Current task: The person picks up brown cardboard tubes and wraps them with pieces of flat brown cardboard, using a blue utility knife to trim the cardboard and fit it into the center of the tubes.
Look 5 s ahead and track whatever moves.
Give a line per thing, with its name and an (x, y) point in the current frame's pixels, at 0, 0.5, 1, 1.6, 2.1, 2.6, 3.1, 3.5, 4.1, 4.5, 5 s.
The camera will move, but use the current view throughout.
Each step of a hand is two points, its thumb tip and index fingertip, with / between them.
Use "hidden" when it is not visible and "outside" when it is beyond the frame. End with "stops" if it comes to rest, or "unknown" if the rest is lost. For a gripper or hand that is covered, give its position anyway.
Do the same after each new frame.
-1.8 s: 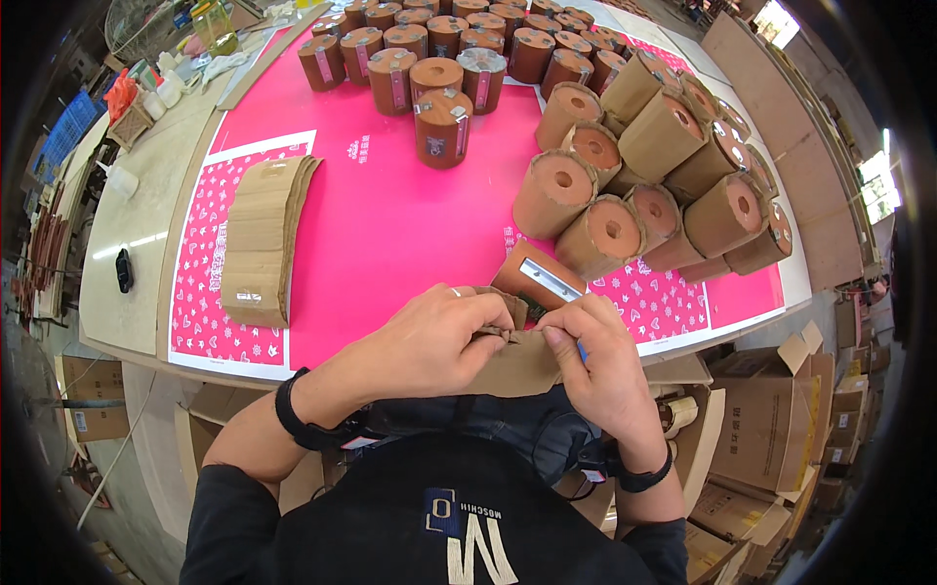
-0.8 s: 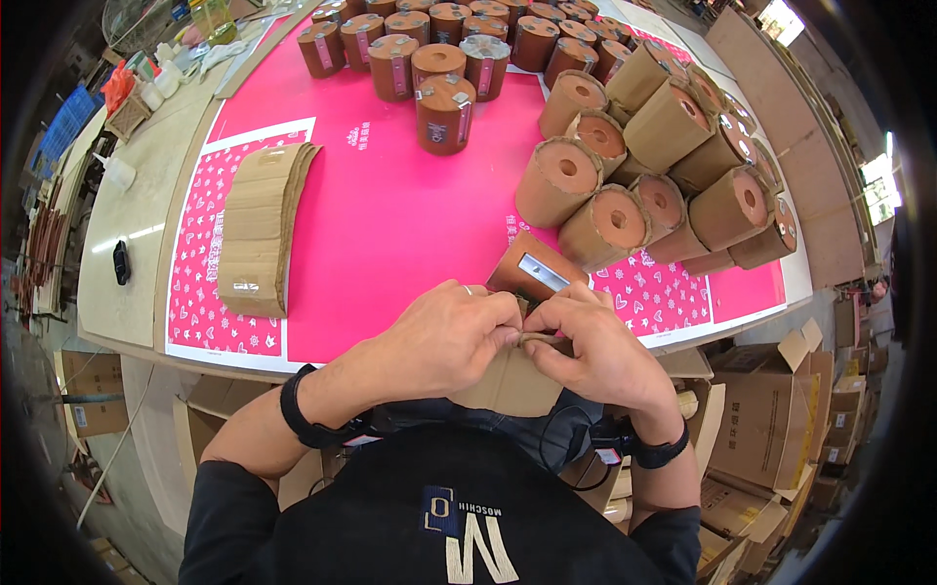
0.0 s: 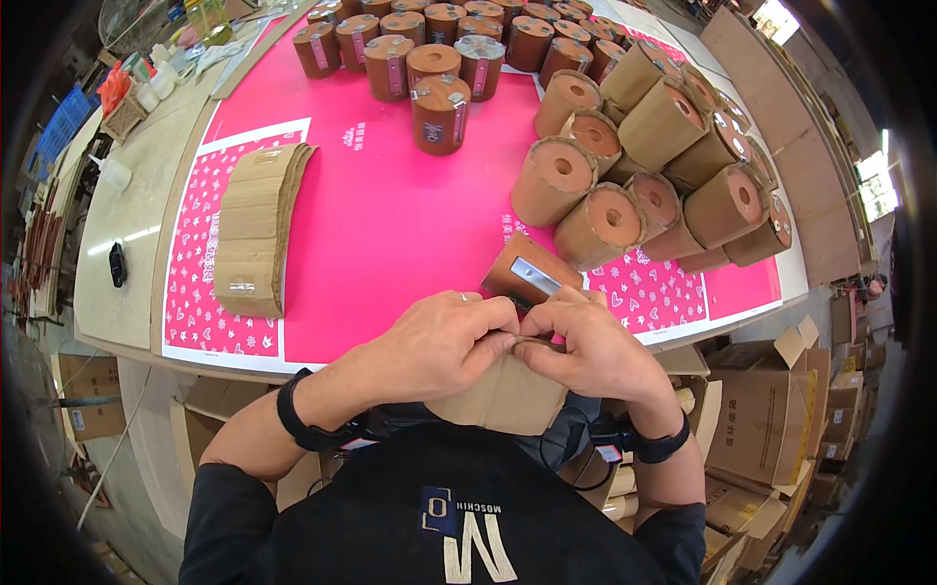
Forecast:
flat brown cardboard wrapper: (501, 386) (501, 387) (498, 383) (503, 374) (501, 376) (506, 368) (496, 383) (494, 399) (506, 382) (470, 337) (266, 233)
left hand: (508, 340)/(501, 334) (506, 331)/(505, 329) (504, 335)/(504, 330) (502, 344)/(495, 338) (500, 349)/(491, 340) (507, 340)/(496, 329) (496, 342)/(493, 337) (492, 355)/(490, 348) (481, 331)/(478, 328) (383, 373)/(365, 353) (238, 256)/(227, 271)
right hand: (523, 354)/(523, 344) (532, 345)/(528, 332) (523, 353)/(522, 338) (524, 339)/(523, 314) (522, 346)/(524, 320) (528, 341)/(526, 316) (523, 350)/(526, 337) (516, 364)/(516, 357) (540, 348)/(550, 267) (557, 277)/(567, 232) (495, 279)/(509, 221)

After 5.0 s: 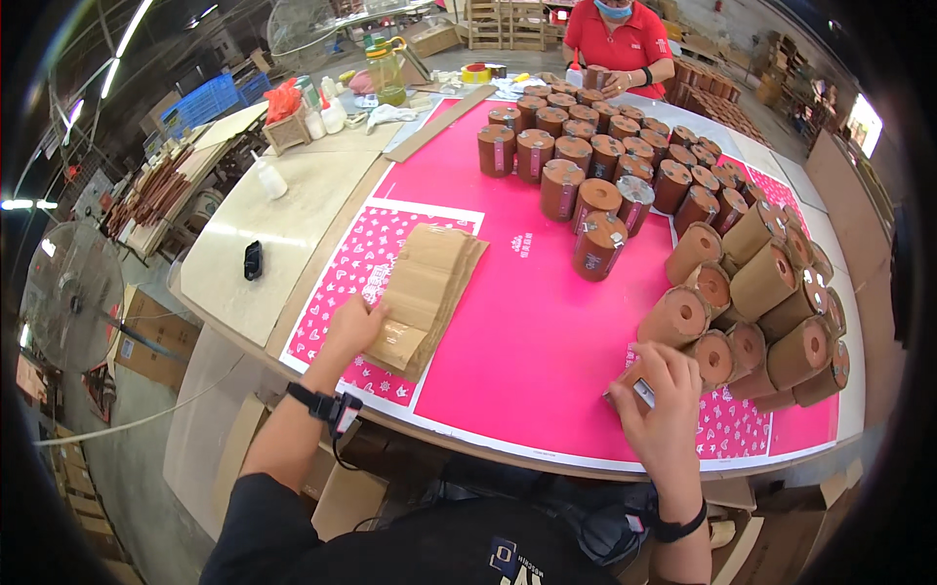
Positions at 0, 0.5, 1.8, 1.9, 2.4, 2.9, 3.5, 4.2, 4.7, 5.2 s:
reddish-brown tube with center hole: (635, 390) (620, 397) (594, 336) (595, 334) (627, 421) (615, 438) (612, 432) (596, 412) (605, 418) (604, 418)
blue utility knife: (669, 450) (669, 450) (669, 450) (669, 450) (669, 450) (669, 450) (669, 450) (651, 460) (659, 444) (659, 444)
left hand: (384, 304)/(368, 312) (509, 380)/(508, 310) (590, 377)/(574, 295) (592, 375)/(573, 293) (603, 453)/(631, 378) (586, 471)/(622, 402) (586, 471)/(619, 399) (581, 444)/(590, 375) (579, 447)/(604, 380) (579, 447)/(602, 381)
right hand: (618, 391)/(642, 348) (603, 434)/(648, 380) (675, 449)/(694, 430) (668, 454)/(689, 436) (615, 457)/(636, 431) (612, 473)/(625, 453) (653, 446)/(664, 430) (649, 471)/(650, 443) (665, 448)/(660, 433) (665, 447)/(657, 433)

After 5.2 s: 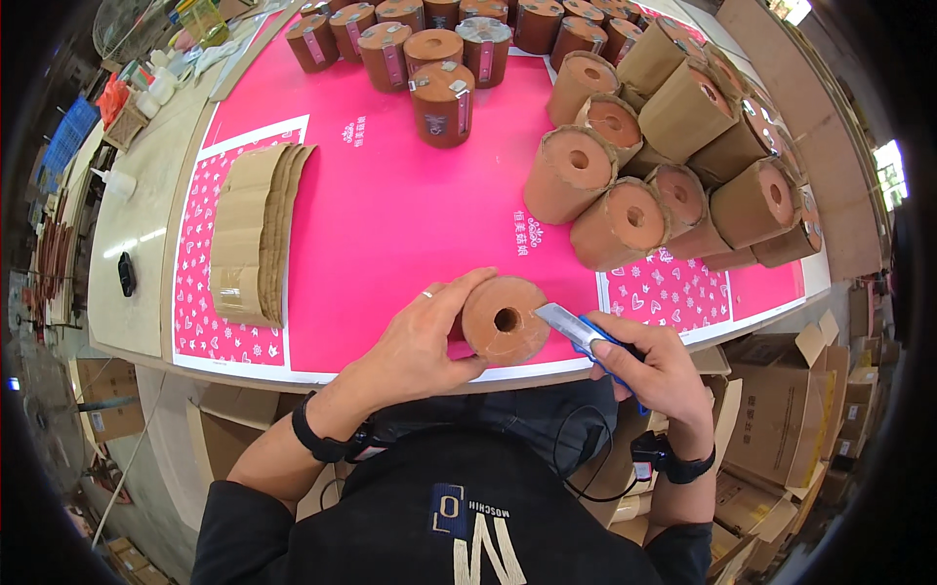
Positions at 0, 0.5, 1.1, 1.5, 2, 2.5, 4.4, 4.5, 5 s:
blue utility knife: (589, 339) (601, 363) (599, 353) (489, 384) (377, 365) (416, 323) (404, 318) (410, 321) (415, 324)
left hand: (486, 361)/(489, 273) (488, 361)/(491, 273) (482, 350)/(493, 262) (492, 430)/(481, 368) (405, 328)/(416, 319) (444, 320)/(408, 332) (435, 318)/(389, 322) (439, 320)/(393, 322) (444, 324)/(401, 323)
right hand: (596, 343)/(584, 321) (603, 351)/(585, 335) (606, 382)/(597, 313) (475, 443)/(495, 365) (512, 355)/(558, 262) (469, 376)/(513, 282) stops

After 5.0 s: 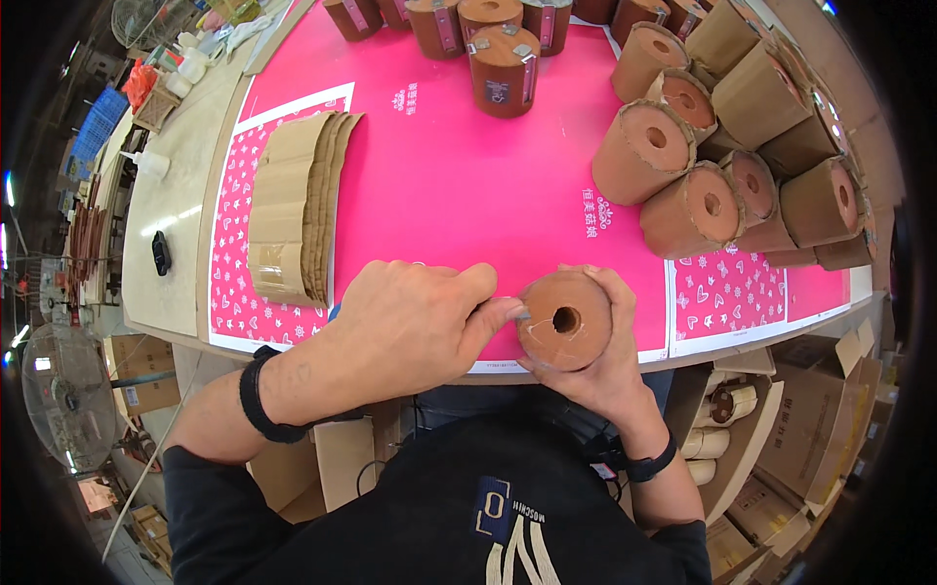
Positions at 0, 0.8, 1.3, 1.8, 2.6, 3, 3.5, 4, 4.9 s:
reddish-brown tube with center hole: (565, 320) (564, 320) (560, 321) (558, 321) (558, 319) (556, 321) (557, 325) (571, 318) (538, 309)
blue utility knife: (476, 310) (473, 319) (473, 318) (493, 354) (490, 352) (473, 304) (481, 327) (491, 362) (410, 321)
left hand: (508, 310)/(460, 309) (507, 323)/(459, 317) (501, 318)/(454, 319) (514, 346)/(464, 346) (512, 346)/(463, 350) (495, 300)/(444, 308) (504, 331)/(454, 334) (493, 368)/(483, 355) (433, 279)/(432, 268)
right hand: (524, 365)/(586, 267) (526, 369)/(584, 267) (519, 362)/(583, 268) (513, 357)/(591, 278) (513, 355)/(595, 278) (511, 360)/(590, 279) (519, 369)/(604, 280) (556, 372)/(577, 346) (511, 364)/(528, 327)

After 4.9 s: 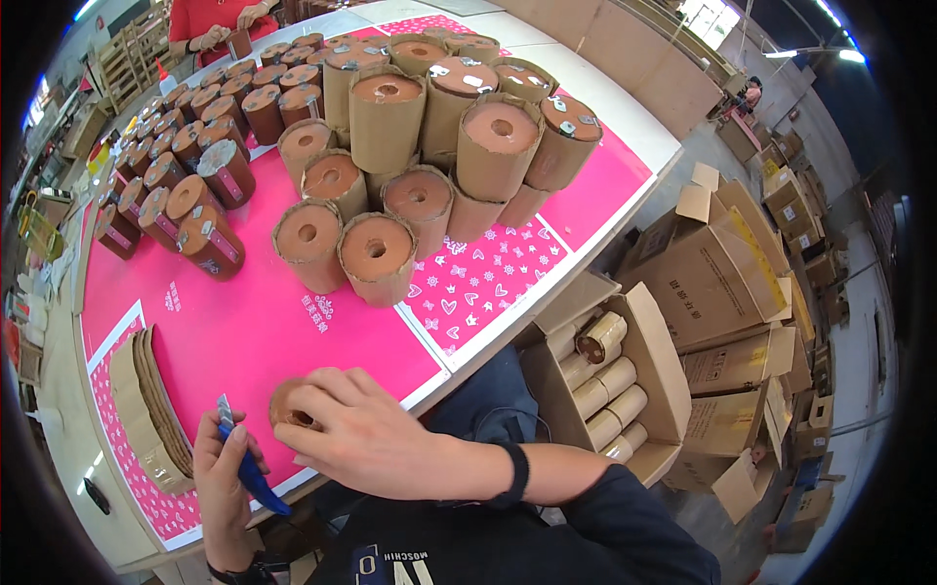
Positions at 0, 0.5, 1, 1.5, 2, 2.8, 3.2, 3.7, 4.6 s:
reddish-brown tube with center hole: (300, 411) (297, 418) (320, 412) stops
blue utility knife: (246, 462) (273, 455) (277, 439) (280, 453) (269, 439) (264, 430) (269, 433) (268, 438) (277, 449)
left hand: (239, 426)/(239, 419) (261, 415)/(264, 406) (266, 419)/(272, 432) (293, 434)/(268, 450) (281, 425)/(261, 442) (275, 414)/(255, 436) (276, 419)/(256, 441) (280, 425)/(258, 444) (284, 438)/(265, 460)
right hand: (310, 457)/(296, 428) (288, 431)/(289, 418) (353, 449)/(321, 367) (350, 452)/(319, 368) (354, 452)/(320, 372) (343, 452)/(320, 369) (343, 455)/(321, 370) (350, 453)/(317, 370) (335, 454)/(319, 374)

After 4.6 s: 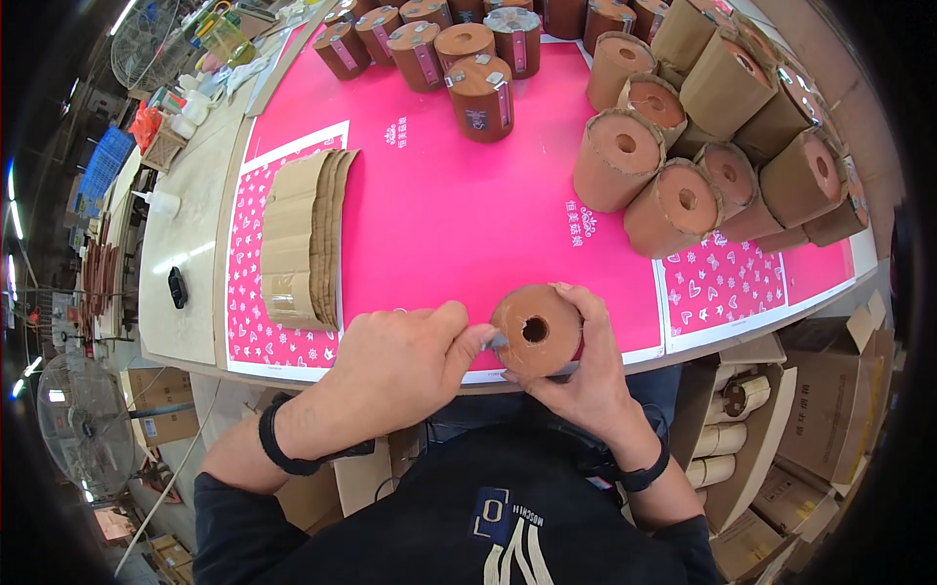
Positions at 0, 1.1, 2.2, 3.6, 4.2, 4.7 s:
reddish-brown tube with center hole: (534, 331) (531, 331) (529, 333) (482, 304) (596, 340) (577, 305)
blue utility knife: (466, 342) (482, 372) (404, 298) hidden (515, 274) (508, 387)
left hand: (484, 335)/(440, 346) (503, 365)/(460, 374) (414, 315)/(404, 259) (462, 321)/(422, 243) (551, 361)/(538, 289) (497, 228)/(575, 257)
right hand: (511, 371)/(558, 287) (509, 370)/(559, 291) (531, 361)/(563, 294) (783, 266)/(788, 255) (647, 321)/(657, 285) (563, 366)/(611, 257)

